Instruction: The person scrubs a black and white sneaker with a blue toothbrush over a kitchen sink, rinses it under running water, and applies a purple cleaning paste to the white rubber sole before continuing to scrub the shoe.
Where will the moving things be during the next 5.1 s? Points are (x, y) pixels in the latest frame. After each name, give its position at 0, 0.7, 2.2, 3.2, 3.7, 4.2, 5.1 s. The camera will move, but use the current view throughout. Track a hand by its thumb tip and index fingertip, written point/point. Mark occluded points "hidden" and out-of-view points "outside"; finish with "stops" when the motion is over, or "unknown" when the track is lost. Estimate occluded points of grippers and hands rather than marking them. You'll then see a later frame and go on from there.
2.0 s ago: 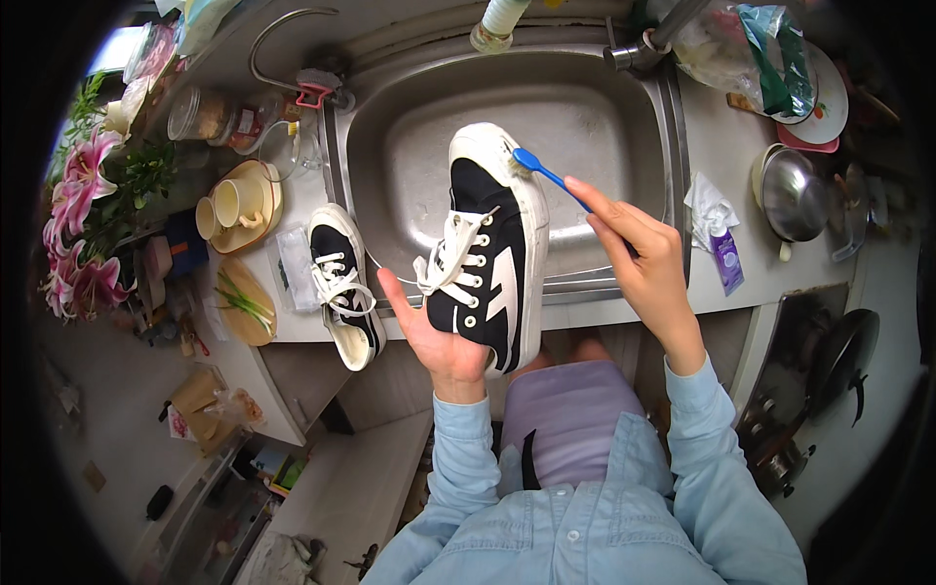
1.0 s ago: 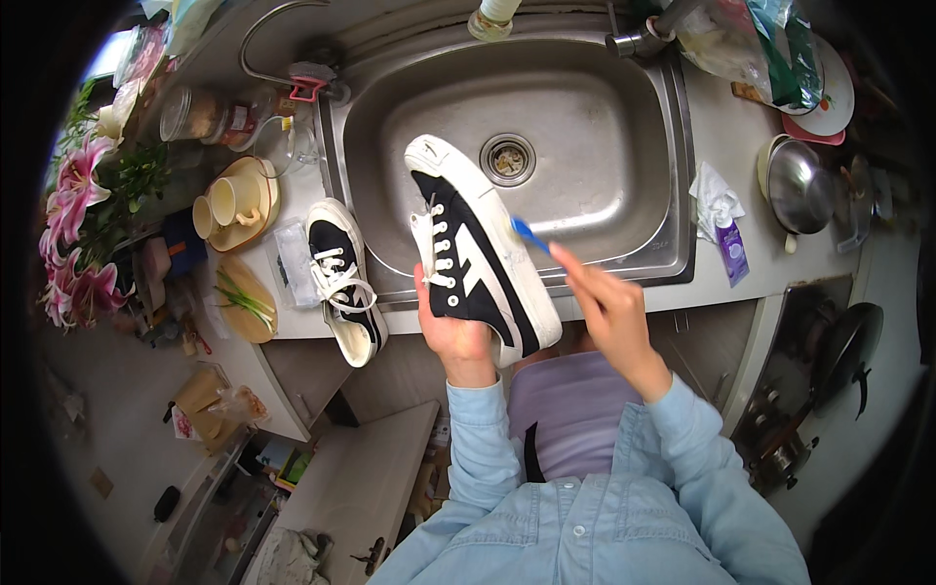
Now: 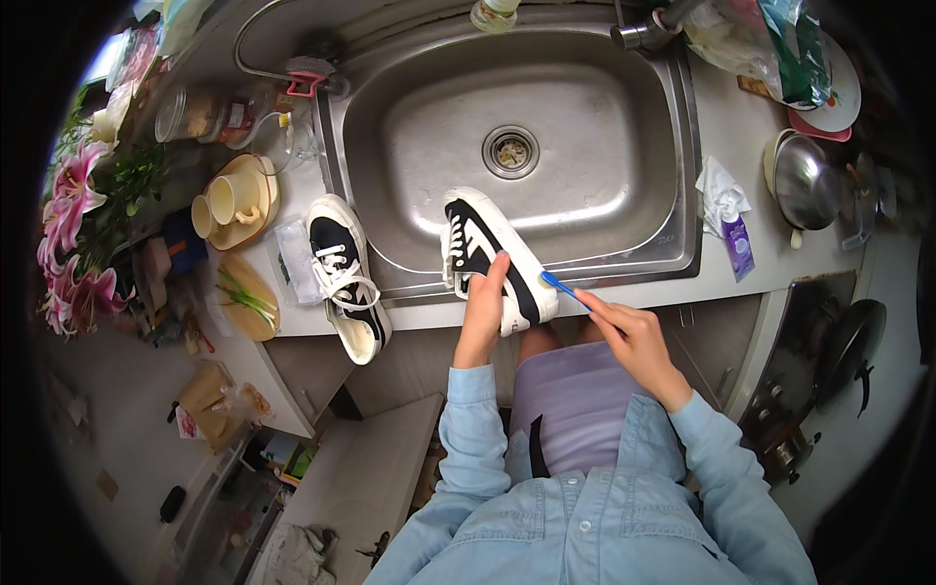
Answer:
black and white sneaker: (497, 260) (508, 228) (486, 223) (388, 320) (437, 306) (424, 314) (408, 318)
blue toothbrush: (573, 294) (561, 212) (608, 210) (609, 175) (527, 214) (526, 222) (457, 233)
left hand: (503, 252)/(516, 251) (462, 210)/(482, 198) (446, 220)/(474, 194) (486, 374)/(487, 367) (454, 365)/(454, 356) (456, 366)/(437, 349) (477, 304)/(414, 279)
right hand: (596, 315)/(582, 286) (594, 255)/(584, 213) (629, 254)/(615, 200) (618, 201)/(621, 160) (539, 238)/(533, 218) (538, 249)/(530, 234) (481, 238)/(467, 227)

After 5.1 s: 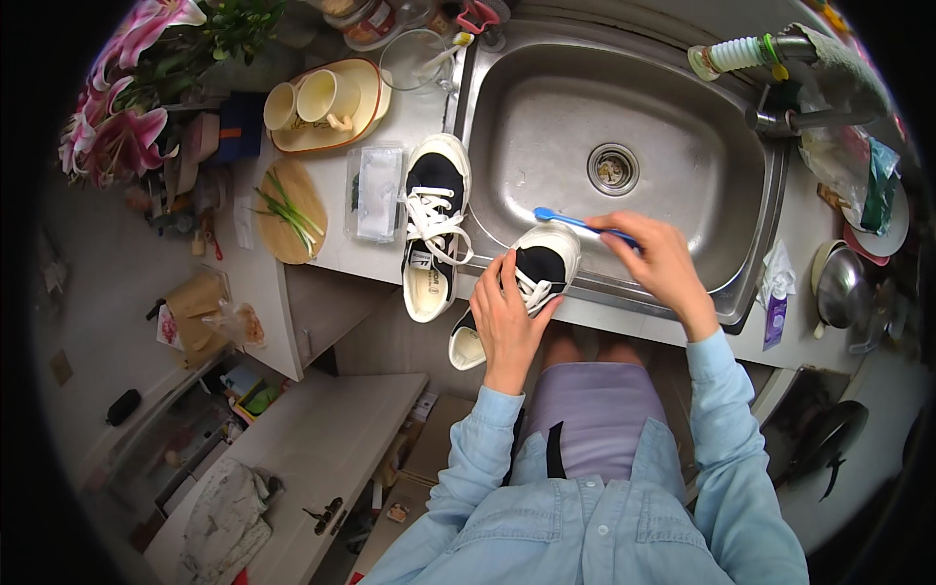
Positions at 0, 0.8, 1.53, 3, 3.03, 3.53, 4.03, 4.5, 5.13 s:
black and white sneaker: (524, 290) (651, 294) stops
black and white sneaker: (434, 225) (435, 219) (503, 240) (631, 249) (633, 248) (638, 240) (638, 244) (633, 222) (621, 220)
blue toothbrush: (585, 225) (658, 211) (674, 225) (678, 225) (672, 226) (710, 214) (702, 217) (663, 236) (652, 242)
left hand: (558, 298)/(511, 253) (383, 244)/(423, 243) (475, 258)/(489, 232) (663, 269)/(657, 248) (664, 268)/(658, 247) (667, 260)/(671, 241) (662, 270)/(671, 241) (656, 254)/(666, 219) (643, 256)/(649, 217)
right hand: (607, 238)/(597, 223) (670, 236)/(659, 231) (702, 234)/(681, 261) (725, 194)/(724, 237) (727, 195)/(726, 237) (740, 203)/(731, 239) (737, 215)/(724, 249) (711, 236)/(696, 271) (708, 238)/(692, 277)

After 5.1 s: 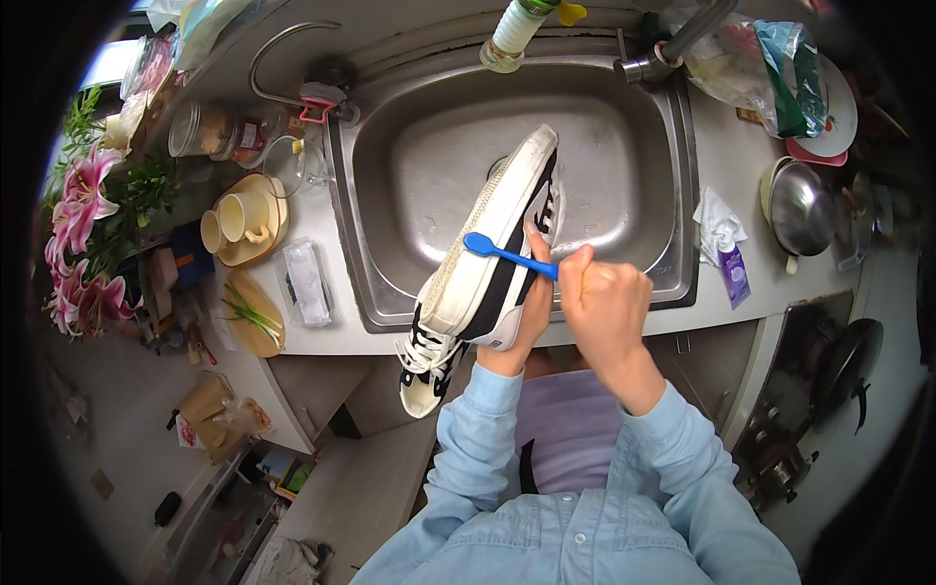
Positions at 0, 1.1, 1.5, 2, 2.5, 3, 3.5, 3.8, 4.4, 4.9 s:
black and white sneaker: (497, 246) (497, 251) (508, 250) (497, 251) (514, 254) (527, 254) (523, 249) (518, 247) (505, 247) (500, 245)
blue toothbrush: (524, 260) (559, 213) (569, 214) (633, 185) (621, 192) (535, 233) (558, 217) (525, 236) (579, 180) (552, 210)
left hand: (538, 270)/(532, 229) (546, 246)/(546, 232) (560, 251)/(559, 240) (552, 254)/(550, 231) (564, 266)/(564, 238) (551, 275)/(569, 234) (547, 266)/(558, 224) (553, 269)/(557, 231) (545, 272)/(545, 231) (537, 260)/(533, 243)
right hand: (583, 234)/(587, 277) (606, 200)/(612, 240) (620, 173)/(634, 211) (656, 158)/(663, 194) (647, 159)/(656, 194) (586, 172)/(608, 208) (588, 165)/(605, 199) (572, 172)/(597, 209) (625, 160)/(636, 204) (616, 174)/(625, 221)

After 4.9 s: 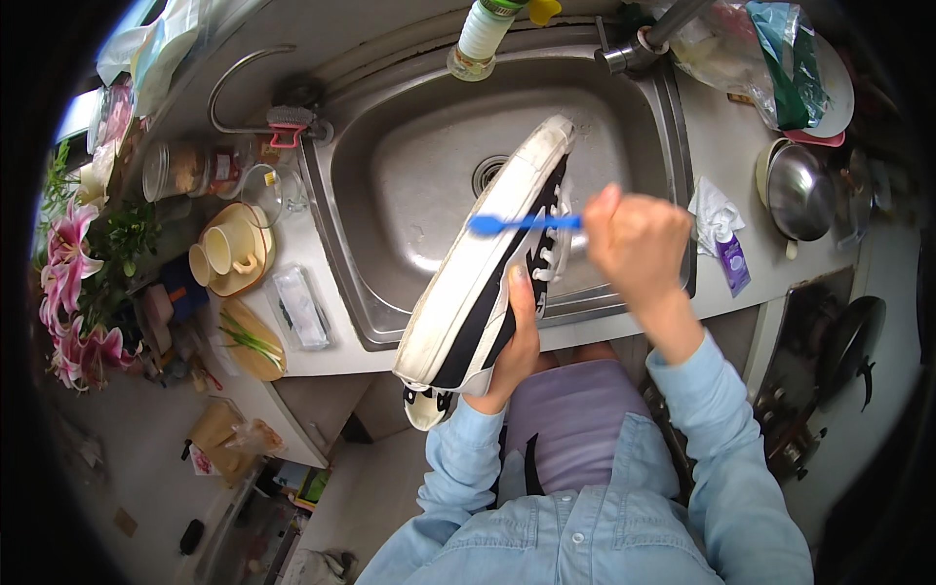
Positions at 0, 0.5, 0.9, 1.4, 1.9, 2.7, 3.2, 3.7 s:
black and white sneaker: (487, 263) (489, 270) (479, 265) (472, 281) (458, 288) (449, 291) (459, 289) (468, 288)
blue toothbrush: (538, 222) (597, 143) (563, 184) (594, 168) (594, 215) (622, 201) (645, 209) (618, 211)
left hand: (527, 276)/(521, 256) (510, 287)/(511, 266) (506, 300)/(495, 269) (499, 326)/(483, 296) (435, 309)/(424, 278) (418, 311)/(416, 280) (429, 309)/(427, 277) (441, 308)/(436, 276)
right hand: (604, 180)/(616, 227) (643, 142)/(641, 190) (625, 157)/(624, 204) (641, 151)/(639, 196) (636, 165)/(650, 206) (654, 157)/(661, 194) (668, 162)/(669, 196) (651, 160)/(649, 193)

